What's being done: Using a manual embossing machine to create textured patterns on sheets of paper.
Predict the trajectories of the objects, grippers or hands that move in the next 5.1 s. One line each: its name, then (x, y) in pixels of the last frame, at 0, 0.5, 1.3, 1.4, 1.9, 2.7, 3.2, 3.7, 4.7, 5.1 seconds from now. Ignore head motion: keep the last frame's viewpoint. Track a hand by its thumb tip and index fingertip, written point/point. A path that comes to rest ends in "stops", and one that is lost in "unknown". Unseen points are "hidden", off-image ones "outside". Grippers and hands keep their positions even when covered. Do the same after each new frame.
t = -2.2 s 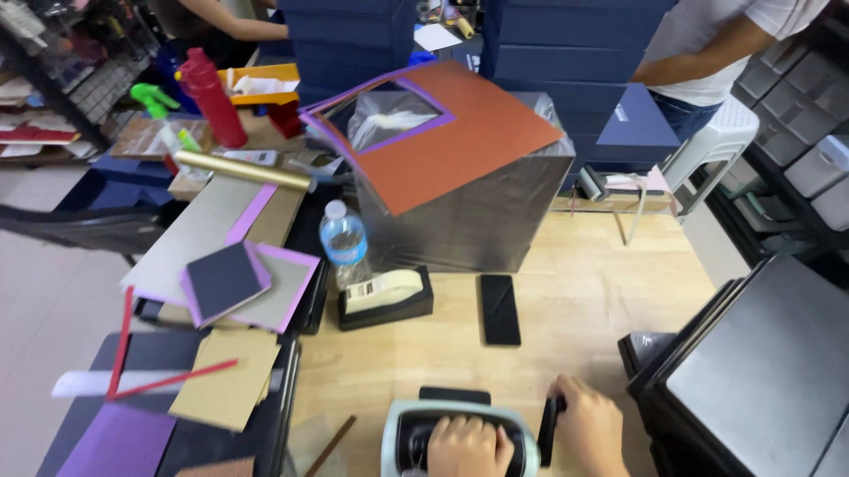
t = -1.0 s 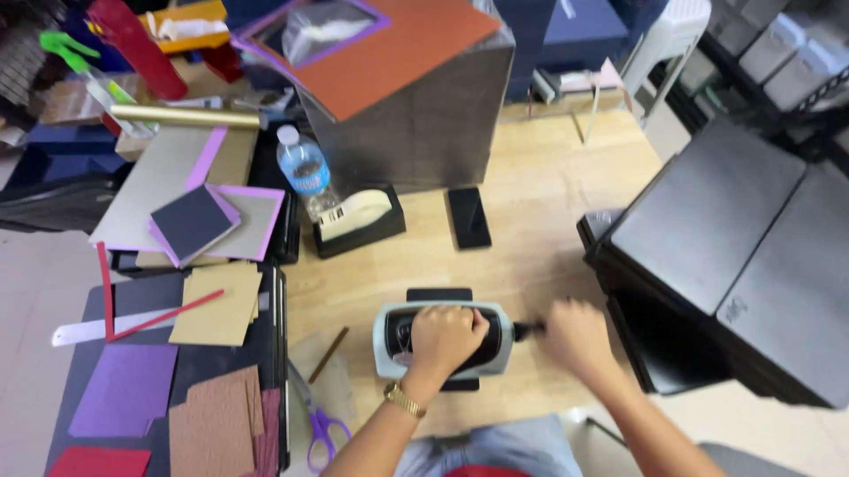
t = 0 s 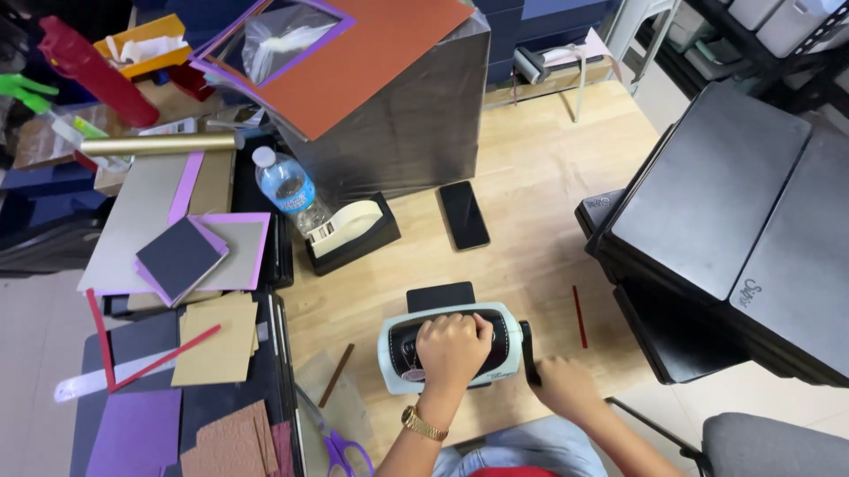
right hand: (539, 378)/(547, 389) (518, 305)/(516, 304) (522, 263)/(517, 264) (517, 300)/(510, 297) (545, 304)/(535, 297) (563, 359)/(569, 350) (550, 384)/(552, 376) (531, 340)/(535, 338) (546, 278)/(530, 266) (575, 338)/(561, 323)

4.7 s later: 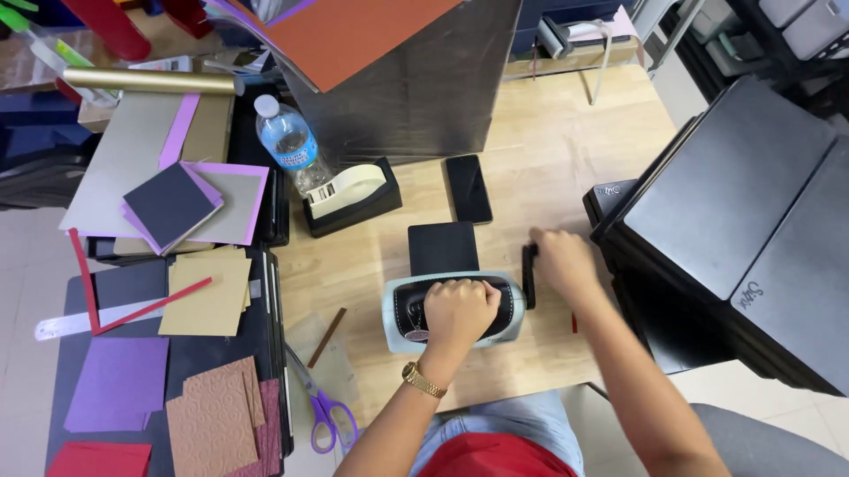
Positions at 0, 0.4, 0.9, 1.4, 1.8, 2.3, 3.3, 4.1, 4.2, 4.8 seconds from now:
mint and black embossing machine: (452, 311) (453, 307) (453, 309) (457, 314) (456, 314) (455, 323) (429, 256) stops
black cutting plate: (443, 253) (441, 248) (436, 250) (441, 253) (441, 253) (454, 230) (510, 357) (566, 350) (570, 352) (545, 339)
black cutting plate: hidden hidden hidden hidden hidden (448, 241) (505, 372) (490, 334) stops
translucent embossing folder with dark marks: hidden hidden hidden hidden hidden hidden hidden (504, 345) (502, 346) (482, 354)
left hand: (483, 285)/(475, 302) (480, 283)/(474, 300) (478, 283)/(472, 306) (486, 287)/(479, 308) (486, 288)/(477, 309) (491, 300)/(479, 316) (490, 312)/(485, 302) (505, 346)/(470, 315) (497, 343)/(469, 319) (472, 341)/(458, 320)
right hand: (546, 254)/(532, 242) (568, 315)/(556, 300) (537, 357)/(557, 358) (558, 317)/(514, 278) (552, 262)/(548, 263) (473, 235)/(471, 227) (526, 351)/(534, 338) (593, 346)/(606, 333) (599, 345)/(613, 337) (540, 343)/(519, 327)

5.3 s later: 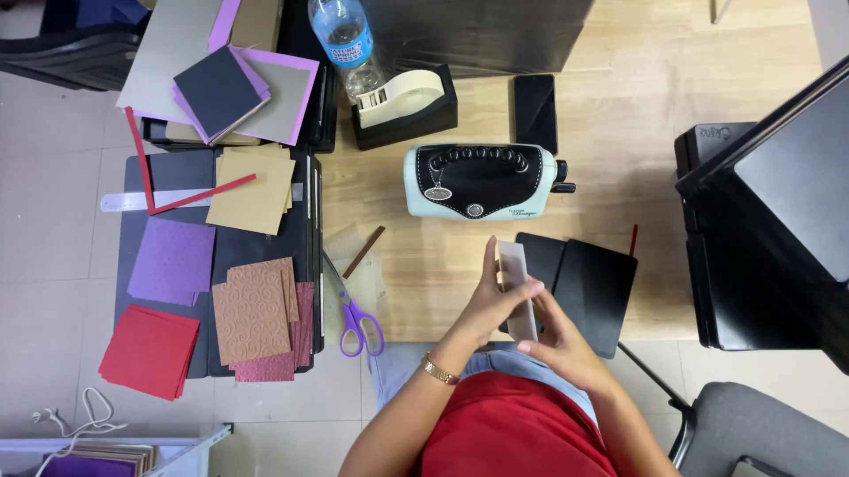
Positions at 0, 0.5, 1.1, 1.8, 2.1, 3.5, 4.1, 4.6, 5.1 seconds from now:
translucent embossing folder with dark marks: (517, 291) (520, 284) (533, 255) (519, 293) (535, 299) (509, 301) stops
tan embossed paper sheet: hidden hidden (493, 314) (626, 302) (727, 293) (263, 297) stops
stack of colored cardstock: (219, 93) (219, 93) (219, 93) (219, 93) (219, 93) (219, 93) (221, 77) (307, 127) (440, 296)
black cardstock sheet: (218, 91) (218, 91) (218, 91) (218, 91) (218, 91) (218, 91) (219, 76) (307, 125) (441, 293)
left hand: (548, 283)/(491, 238) (515, 270)/(482, 247) (478, 271)/(537, 278) (477, 302)/(513, 224) (555, 289)/(547, 239) (227, 215)/(179, 201) (224, 98)/(193, 111) (297, 170)/(274, 135) (456, 294)/(414, 266)
right hand: (513, 346)/(529, 276) (554, 298)/(549, 277) (572, 287)/(581, 276) outside/(780, 476) (794, 339)/(786, 308) (557, 288)/(555, 281) unknown

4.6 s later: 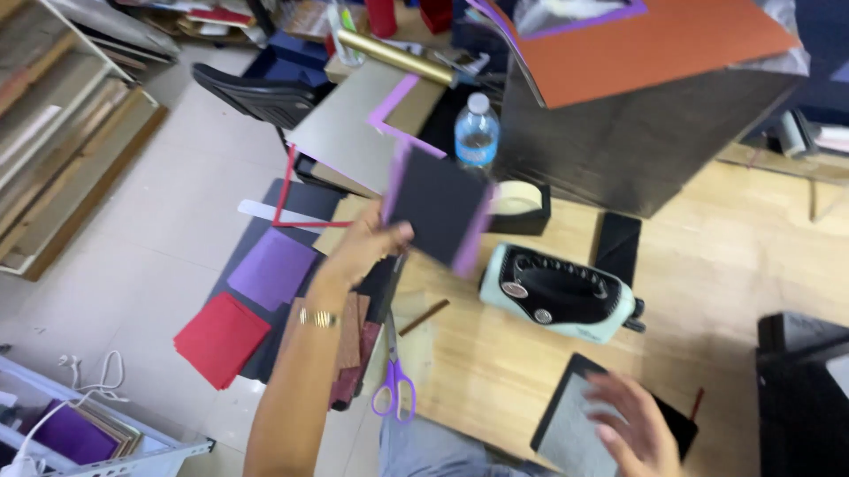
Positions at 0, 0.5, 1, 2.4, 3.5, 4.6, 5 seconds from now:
stack of colored cardstock: (439, 208) (495, 390) (499, 407) (488, 400) (496, 401) (505, 396) (513, 388)
gray cardstock sheets: hidden hidden hidden (605, 412) (621, 363) stops
gray cardstock sheets: hidden hidden hidden hidden (507, 391) (565, 399) (649, 386)
black cardstock sheet: (439, 207) (497, 388) hidden hidden (574, 420) stops
bright blue embossed sheet: hidden hidden hidden (493, 435) hidden (507, 397) (515, 388)
left hand: (417, 237)/(406, 205) (512, 395)/(475, 352) (501, 395)/(495, 374) (466, 407)/(458, 356) (491, 441)/(473, 360) (492, 432)/(470, 357) (500, 426)/(483, 355)
right hand: (593, 436)/(613, 378) (499, 424)/(506, 387) (490, 429)/(508, 396) (652, 439)/(652, 443) (485, 437)/(511, 386) (567, 420)/(575, 399) (639, 424)/(696, 408)

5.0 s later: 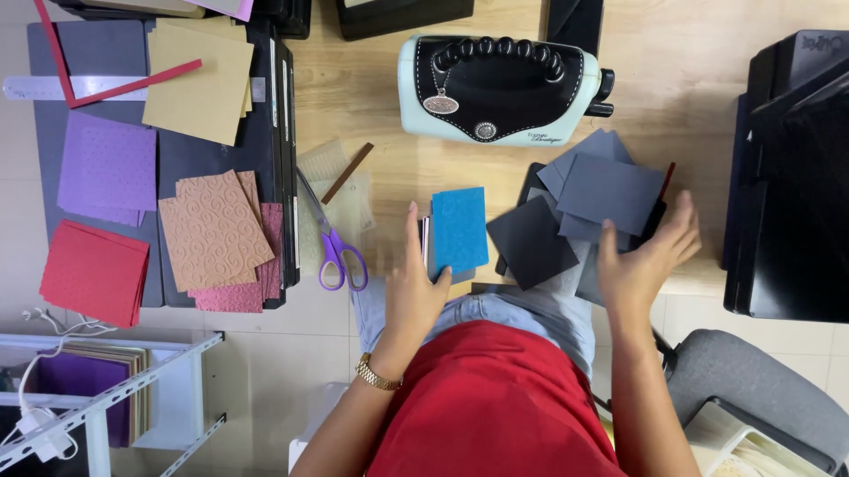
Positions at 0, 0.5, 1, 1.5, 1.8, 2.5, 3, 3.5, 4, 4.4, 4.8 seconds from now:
translucent embossing folder with dark marks: (564, 278) (564, 278) (564, 278) (564, 278) (564, 278) (564, 278) (564, 278) (564, 278) (564, 278) (552, 261) (473, 261)
stack of colored cardstock: (454, 233) (482, 252) (477, 246) (472, 248) (462, 252) (435, 238) (472, 269) outside outside outside outside
black cardstock sheet: (531, 242) (531, 242) (531, 242) (531, 242) (547, 253) (580, 291) (470, 274) (326, 121) outside outside outside
bright blue embossed sheet: (459, 229) (491, 247) (528, 235) (475, 247) (465, 251) (437, 238) (464, 222) (351, 96) outside outside hidden
left hand: (450, 273)/(412, 203) (504, 290)/(470, 204) (478, 267)/(466, 210) (488, 263)/(454, 215) (458, 265)/(443, 224) (423, 250)/(402, 216) (441, 268)/(439, 226) outside outside (491, 278)/(492, 239) (368, 253)/(310, 219)
right hand: (602, 225)/(667, 193) (487, 253)/(513, 207) (549, 253)/(550, 229) (486, 289)/(485, 249) (540, 275)/(579, 248) (614, 280)/(604, 276) (497, 265)/(493, 248) (619, 263)/(628, 240) (627, 281)/(637, 270) (550, 272)/(584, 261) (506, 255)/(518, 236)

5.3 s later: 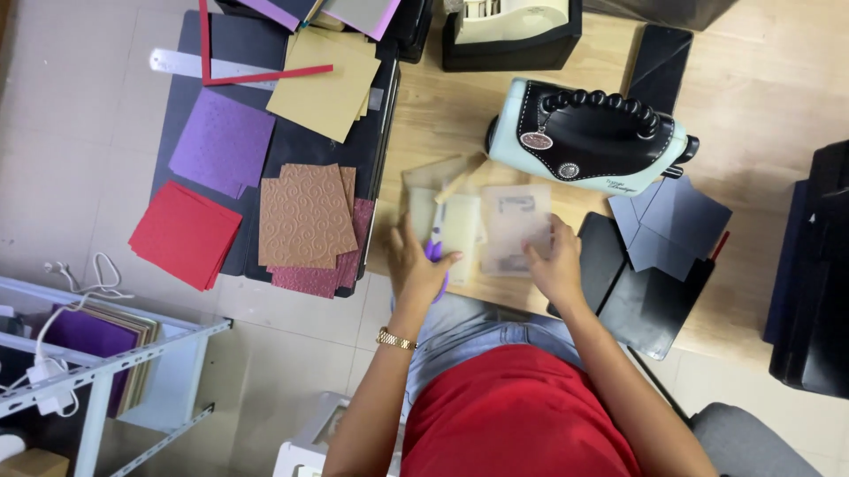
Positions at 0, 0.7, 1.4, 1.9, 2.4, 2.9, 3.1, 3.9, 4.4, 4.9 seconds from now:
translucent embossing folder with dark marks: (515, 229) (595, 267) (514, 283) (514, 266) (505, 267) hidden hidden hidden hidden hidden
purple-handled scissors: (435, 246) (396, 210) (389, 229) stops
stack of whitish embossing folders: (446, 223) (485, 244) (495, 254) (506, 270) (495, 270) (479, 285) (484, 293) (490, 289) (484, 296) (460, 301)
brown paper strip: (460, 178) (544, 202) stops
plain translucent embossing folder: hidden hidden hidden hidden hidden (508, 262) (510, 269) (557, 269) (621, 263) (529, 279)
left hand: (460, 252)/(407, 210) (416, 229)/(407, 196) (483, 242)/(469, 241) (504, 278)/(482, 225) (507, 255)/(470, 212) (492, 294)/(470, 265) (494, 299)/(478, 269) (484, 291)/(474, 249) (466, 310)/(462, 261) (471, 297)/(471, 274)
right hand: (527, 245)/(552, 216) (620, 261)/(630, 250) (530, 276)/(547, 264) (522, 288)/(539, 273) (493, 330)/(509, 275) (484, 322)/(514, 278) (481, 320)/(515, 274) (576, 287)/(569, 259) (638, 286)/(661, 266) (555, 295)/(564, 277)

